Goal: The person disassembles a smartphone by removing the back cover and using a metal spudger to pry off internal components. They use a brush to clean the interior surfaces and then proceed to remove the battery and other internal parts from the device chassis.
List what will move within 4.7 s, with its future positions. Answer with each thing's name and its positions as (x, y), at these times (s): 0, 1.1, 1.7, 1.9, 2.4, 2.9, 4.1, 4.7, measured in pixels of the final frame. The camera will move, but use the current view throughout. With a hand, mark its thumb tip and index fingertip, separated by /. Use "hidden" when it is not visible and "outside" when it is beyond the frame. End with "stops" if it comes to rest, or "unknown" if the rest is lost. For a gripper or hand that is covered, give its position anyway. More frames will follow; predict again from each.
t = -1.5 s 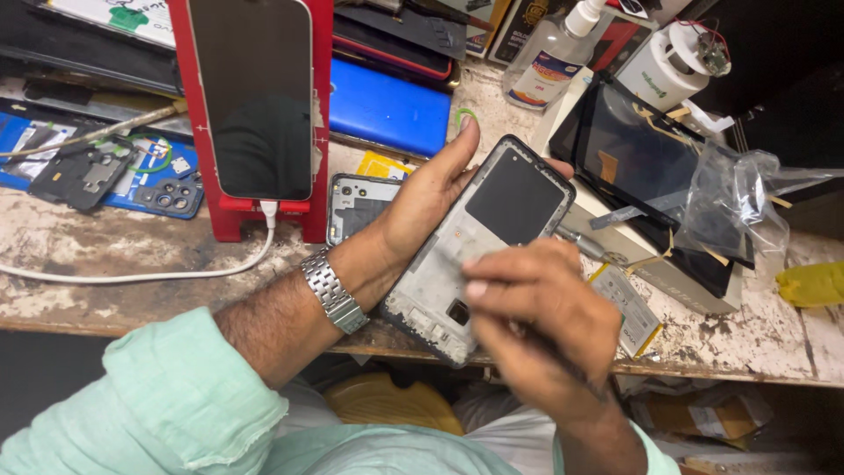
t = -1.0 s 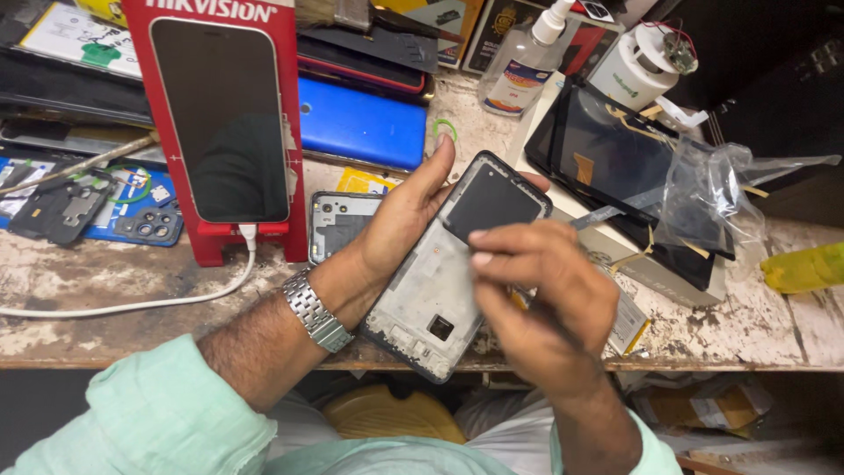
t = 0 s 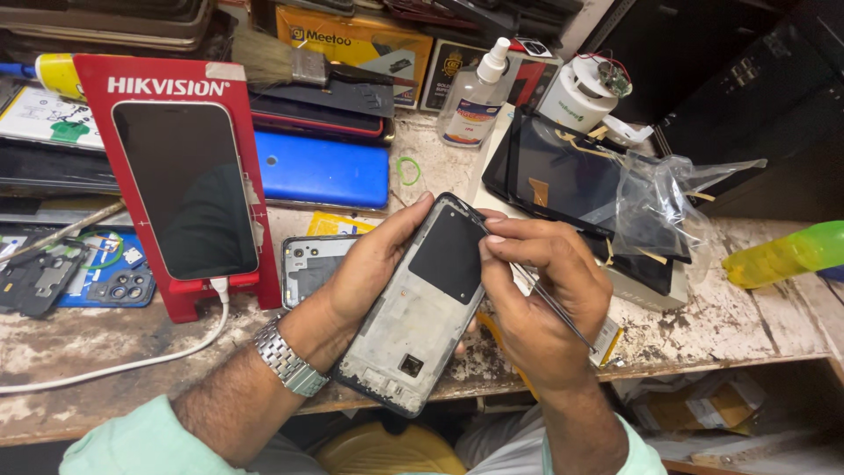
opened smartphone chassis: (417, 303) (417, 300) (417, 300) (416, 304) (417, 305) (422, 296) (407, 249) (411, 251)
thin dark metal spudger: (543, 294) (543, 303) (545, 301) (536, 296) (545, 304) (588, 297) (508, 284) (501, 286)
left hand: (423, 202)/(473, 221) (416, 196)/(477, 217) (416, 199)/(479, 226) (422, 200)/(477, 223) (424, 203)/(479, 229) (414, 198)/(480, 212) (339, 155)/(442, 174) (344, 156)/(447, 179)
right hand: (485, 250)/(495, 252) (486, 257)/(495, 253) (485, 252)/(494, 251) (480, 254)/(491, 251) (483, 252)/(494, 251) (518, 261)/(542, 253) (492, 293)/(519, 287) (528, 290)/(544, 301)

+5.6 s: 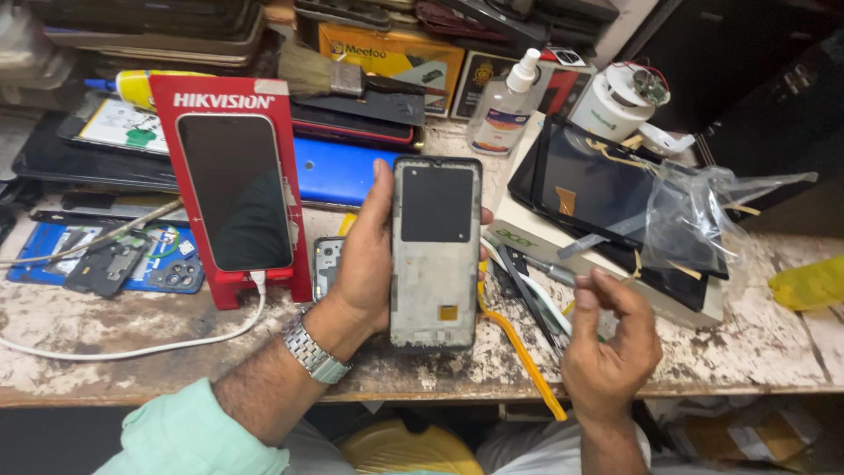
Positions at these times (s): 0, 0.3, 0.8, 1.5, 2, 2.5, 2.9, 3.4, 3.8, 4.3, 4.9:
opened smartphone chassis: (435, 253) (444, 255) (436, 264) (497, 242) (486, 260) (457, 271) (453, 264) (476, 253) (491, 248) (485, 252) (495, 248)
left hand: (376, 166)/(473, 191) (390, 166)/(473, 188) (392, 171)/(469, 188) (445, 208)/(452, 188) (457, 220)/(457, 199) (463, 223)/(438, 194) (462, 217)/(432, 189) (474, 256)/(462, 190) (482, 274)/(478, 195) (460, 228)/(452, 188) (469, 257)/(467, 184)
right hand: (581, 290)/(591, 273) (461, 358)/(484, 249) (457, 444)/(424, 331) (526, 324)/(528, 289) (513, 336)/(509, 296) (487, 343)/(482, 309) (481, 340)/(477, 305) (504, 329)/(499, 289) (516, 327)/(510, 287) (508, 331)/(503, 297) (516, 326)/(515, 288)

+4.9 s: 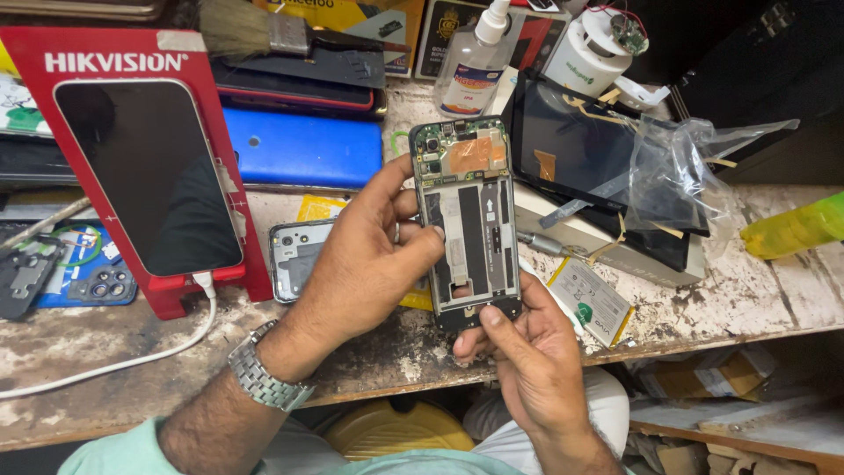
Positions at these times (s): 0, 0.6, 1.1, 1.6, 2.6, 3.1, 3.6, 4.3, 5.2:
opened smartphone chassis: (467, 224) (459, 224) (458, 225) (463, 223) (470, 210) (470, 223) (466, 228) (474, 235) (402, 246)
left hand: (439, 237)/(433, 152) (440, 240)/(435, 154) (442, 244)/(430, 152) (446, 241)/(423, 154) (452, 250)/(443, 145) (447, 255)/(455, 160) (440, 259)/(456, 163) (450, 250)/(453, 177) (409, 204)/(405, 193)
right hand: (491, 308)/(488, 266) (464, 238)/(465, 203) (455, 236)/(450, 206) (453, 236)/(458, 210) (463, 212)/(470, 207) (460, 226)/(467, 221) (464, 255)/(473, 253) (465, 218)/(479, 216) (595, 296)/(621, 294)

